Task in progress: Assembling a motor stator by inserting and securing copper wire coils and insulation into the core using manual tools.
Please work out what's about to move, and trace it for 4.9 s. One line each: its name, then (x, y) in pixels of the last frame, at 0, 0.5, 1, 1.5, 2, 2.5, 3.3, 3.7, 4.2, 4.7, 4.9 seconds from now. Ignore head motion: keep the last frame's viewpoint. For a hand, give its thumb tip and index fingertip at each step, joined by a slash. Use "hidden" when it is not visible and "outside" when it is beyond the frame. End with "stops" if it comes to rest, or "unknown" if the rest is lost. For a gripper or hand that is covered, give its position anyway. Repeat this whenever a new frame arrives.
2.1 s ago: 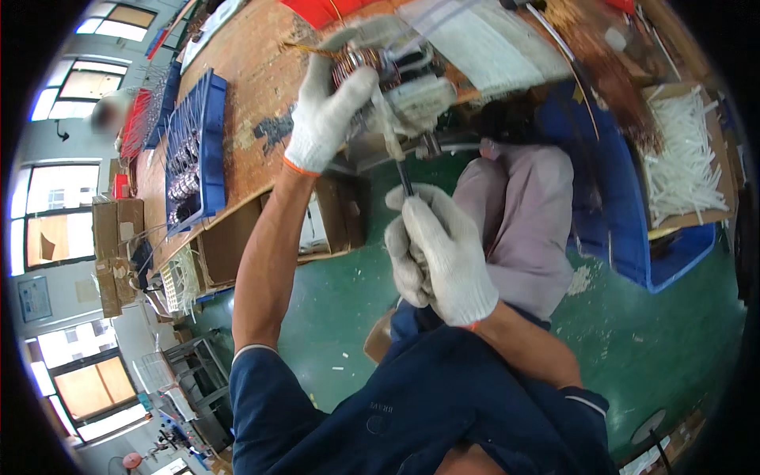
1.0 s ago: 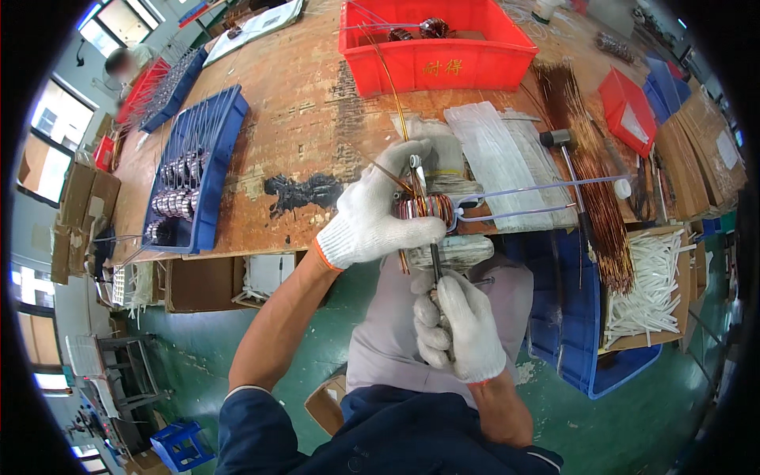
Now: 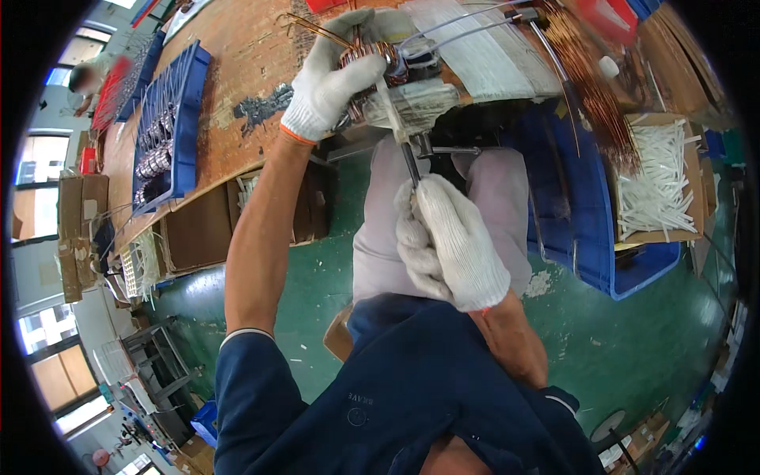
copper-wound ring core: (372, 64) (369, 54) (375, 59) (382, 67) (384, 75) (385, 66) (367, 64) (370, 66) (355, 70) stops
hook tool with taped shaft: (406, 150) (520, 338) (409, 172) (384, 98) (407, 136) (424, 183) (524, 111) (531, 54) stops
copper wire strand: outside outside outside outside outside outside outside (402, 151) (421, 139) (484, 46) (462, 38)
copper wire strand: outside outside outside outside outside (391, 135) (423, 199) (428, 178) (433, 135) (495, 45) (475, 43)
left hand: (382, 58)/(368, 15) (364, 64)/(366, 3) (377, 56)/(361, 14) (392, 72)/(379, 13) (395, 79)/(360, 14) (391, 67)/(374, 15) (317, 34)/(331, 44) (354, 72)/(361, 29) (355, 86)/(346, 48) (463, 95)/(493, 46) (427, 27)/(434, 10)
right hand: (422, 190)/(406, 209) (530, 378)/(517, 388) (439, 197)/(400, 215) (400, 121)/(382, 146) (412, 161)/(400, 182) (449, 225)/(425, 255) (527, 125)/(517, 143) (410, 172)/(425, 156) (489, 138)/(489, 173) (512, 32)/(520, 55) (510, 37)/(508, 45)

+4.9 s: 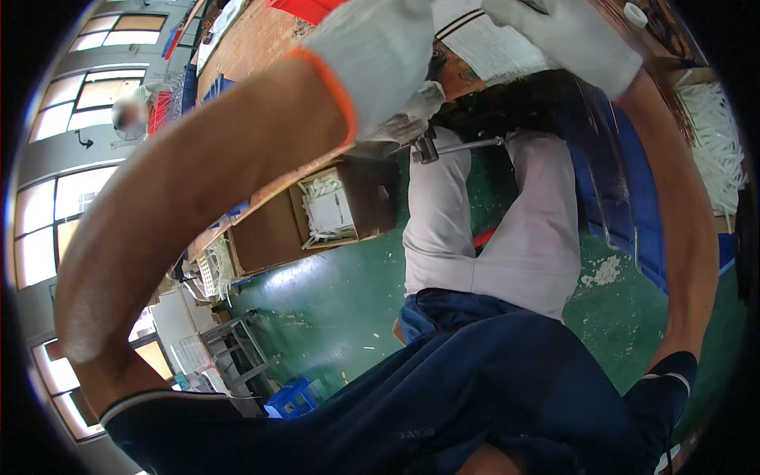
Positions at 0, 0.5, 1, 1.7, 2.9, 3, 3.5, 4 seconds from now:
copper-wound ring core: (352, 90) (350, 94) (350, 94) (355, 60) (370, 72) (368, 77) (376, 90) (365, 93)
metal vise handle: (467, 146) (458, 150) (391, 164) (479, 132) (474, 158) (432, 171) (401, 162) (417, 166)
copper wire strand: (461, 21) (253, 173) stops
copper wire strand: (463, 26) (249, 179) stops
left hand: (391, 31)/(393, 10) (378, 68)/(363, 52) (374, 72)/(365, 49) (321, 75)/(315, 40) (350, 99)/(354, 62) (356, 95)/(364, 47) (358, 94)/(355, 44) (300, 144)/(304, 117)
right hand: (494, 9)/(501, 19) (469, 133)/(468, 139) (367, 210)/(386, 189) (437, 200)/(436, 207) (488, 162)/(477, 157) (423, 208)/(421, 197) (397, 210)/(374, 181) (390, 185)/(389, 171)

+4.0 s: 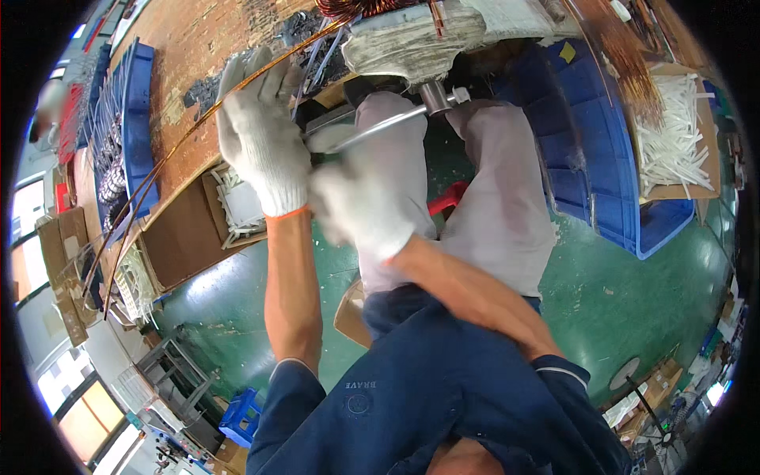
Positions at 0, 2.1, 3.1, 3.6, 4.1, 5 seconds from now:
metal vise handle: (380, 127) (468, 72) stops
copper wire strand: (190, 133) (271, 65) (462, 299) (352, 203) (298, 137) (173, 53)
copper wire strand: (180, 142) (220, 155) (184, 193) (201, 141) (206, 87) (152, 139)
left hand: (227, 97)/(234, 63) (247, 123)/(239, 113) (201, 169)/(238, 90) (233, 128)/(277, 117) (186, 100)/(223, 111) (187, 55)/(243, 26)
right hand: (345, 153)/(343, 135) (461, 204)/(456, 196) (415, 256)/(391, 244) (317, 307)/(333, 293) (188, 285)/(215, 285) (119, 38)/(141, 44)

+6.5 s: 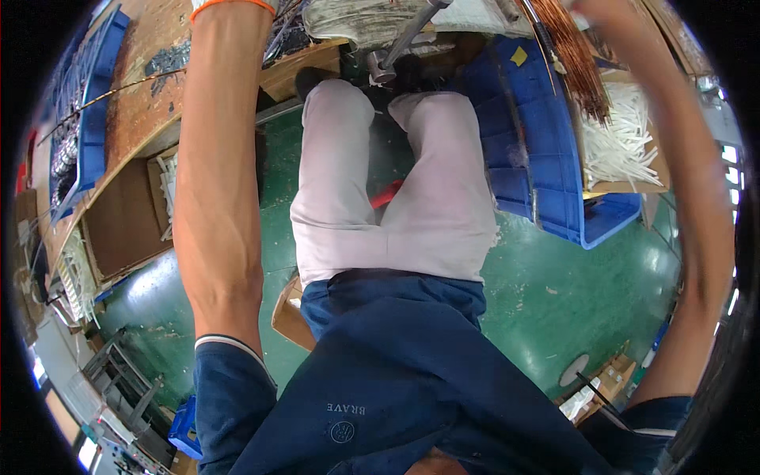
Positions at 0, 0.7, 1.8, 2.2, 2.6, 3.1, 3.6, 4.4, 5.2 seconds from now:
hook tool with taped shaft: hidden outside (374, 68) (523, 32) hidden hidden hidden hidden hidden
left hand: outside outside outside outside outside outside outside outside outside/(329, 15)
right hand: outside (507, 2)/outside (376, 164)/(383, 134) (509, 68)/(514, 67) outside unknown

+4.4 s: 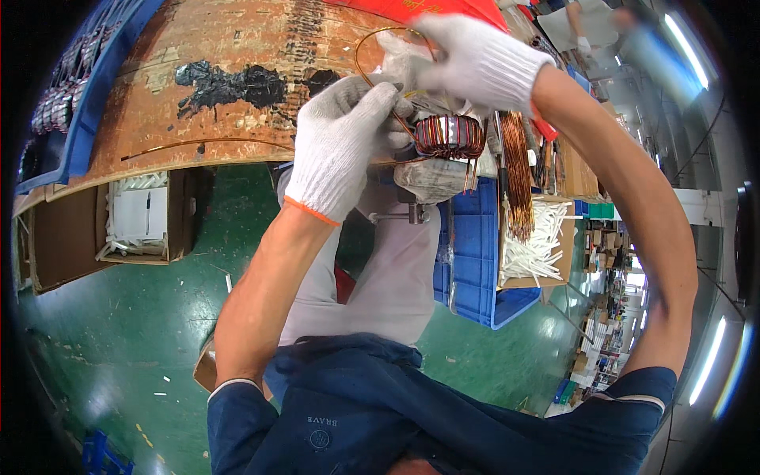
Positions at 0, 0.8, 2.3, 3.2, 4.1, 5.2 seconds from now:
copper-wound ring core: (449, 137) (447, 134) (450, 138) (451, 136) (484, 151) (453, 136)
copper wire strand: (370, 36) (401, 58) (471, 251) (516, 44) (498, 123) (452, 180)
left hand: (387, 88)/(393, 102) (423, 145)/(378, 139) (408, 149)/(394, 81) (454, 160)/(428, 84) (488, 108)/(474, 63) (443, 95)/(420, 80)
right hand: (427, 78)/(414, 49) (449, 199)/(439, 186) (541, 292)/(512, 338) (556, 2)/outside (516, 122)/(511, 114) (429, 214)/(424, 208)

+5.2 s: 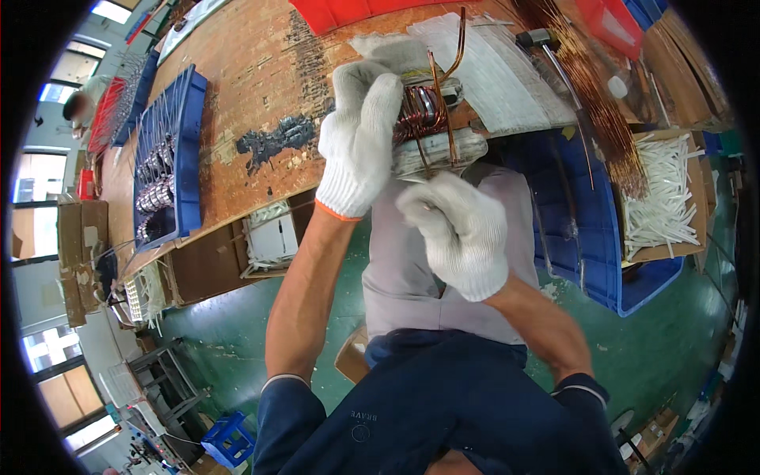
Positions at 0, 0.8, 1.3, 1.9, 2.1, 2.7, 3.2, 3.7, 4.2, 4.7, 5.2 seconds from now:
copper wire strand: (424, 160) (472, 142) (467, 180) (467, 180) (467, 180) (467, 180) (467, 180) (467, 180) (467, 180) (467, 180) hidden
copper wire strand: (237, 194) (249, 192) (245, 228) (246, 276) (298, 255) (241, 211) (275, 171) (276, 139) (301, 142) (318, 130) (303, 126)
left hand: (387, 79)/(380, 73) (287, 196)/(320, 181) (239, 235)/(277, 228) (260, 266)/(307, 264) (355, 217)/(363, 190) (331, 171)/(348, 172) (403, 141)/(402, 133) (392, 136)/(394, 127) (384, 127)/(389, 120) (384, 127)/(390, 122) (395, 125)/(401, 128)
right hand: (414, 203)/(412, 197) (564, 127)/(543, 182) (480, 166)/(507, 168) (607, 238)/(594, 242) (449, 426)/(464, 381) (218, 147)/(210, 137) (293, 75)/(305, 64) (310, 83)/(329, 76) (357, 78)/(376, 84) (355, 57)/(367, 56) (448, 174)/(415, 167)

